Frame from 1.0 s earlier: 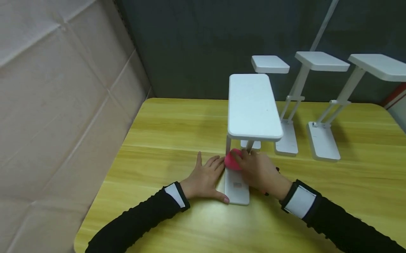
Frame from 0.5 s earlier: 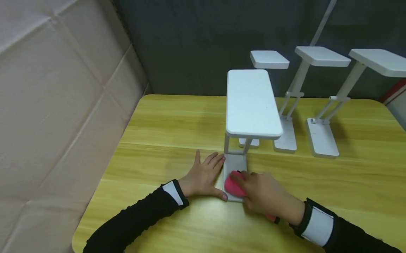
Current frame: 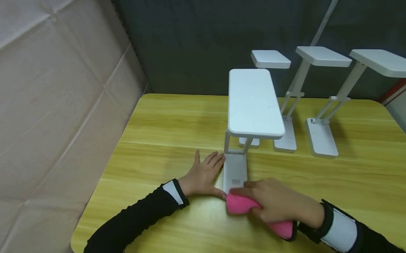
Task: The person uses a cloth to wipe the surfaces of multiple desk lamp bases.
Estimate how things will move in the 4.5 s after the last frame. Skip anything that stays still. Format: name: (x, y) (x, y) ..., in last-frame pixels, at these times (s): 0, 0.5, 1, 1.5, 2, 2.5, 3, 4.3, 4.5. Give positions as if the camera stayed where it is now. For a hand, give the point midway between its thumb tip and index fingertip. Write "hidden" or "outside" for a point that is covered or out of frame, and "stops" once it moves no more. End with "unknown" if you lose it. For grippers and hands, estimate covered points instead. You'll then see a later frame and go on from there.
pink cloth: (250, 207) (231, 159) (230, 189) (263, 170) (253, 160) (256, 188) (249, 222) (256, 176) (245, 164)
right hand: (243, 200) (233, 165) (236, 192) (264, 170) (259, 165) (261, 192) (250, 219) (256, 176) (247, 163)

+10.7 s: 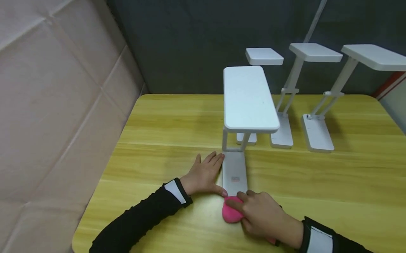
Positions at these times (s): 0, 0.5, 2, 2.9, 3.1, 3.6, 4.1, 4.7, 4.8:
pink cloth: (234, 211) (256, 210) (232, 164) (250, 198) (241, 161) (249, 187) (257, 192) (229, 177) (231, 185)
right hand: (236, 213) (260, 204) (234, 165) (245, 192) (243, 163) (249, 184) (248, 185) (235, 178) (236, 186)

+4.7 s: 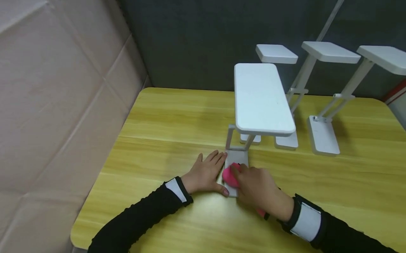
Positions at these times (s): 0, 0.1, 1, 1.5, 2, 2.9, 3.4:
pink cloth: (232, 176) (233, 185) (244, 165) (257, 199) (267, 178) (260, 201) (287, 209)
right hand: (238, 178) (239, 187) (246, 165) (255, 195) (264, 172) (266, 202) (287, 205)

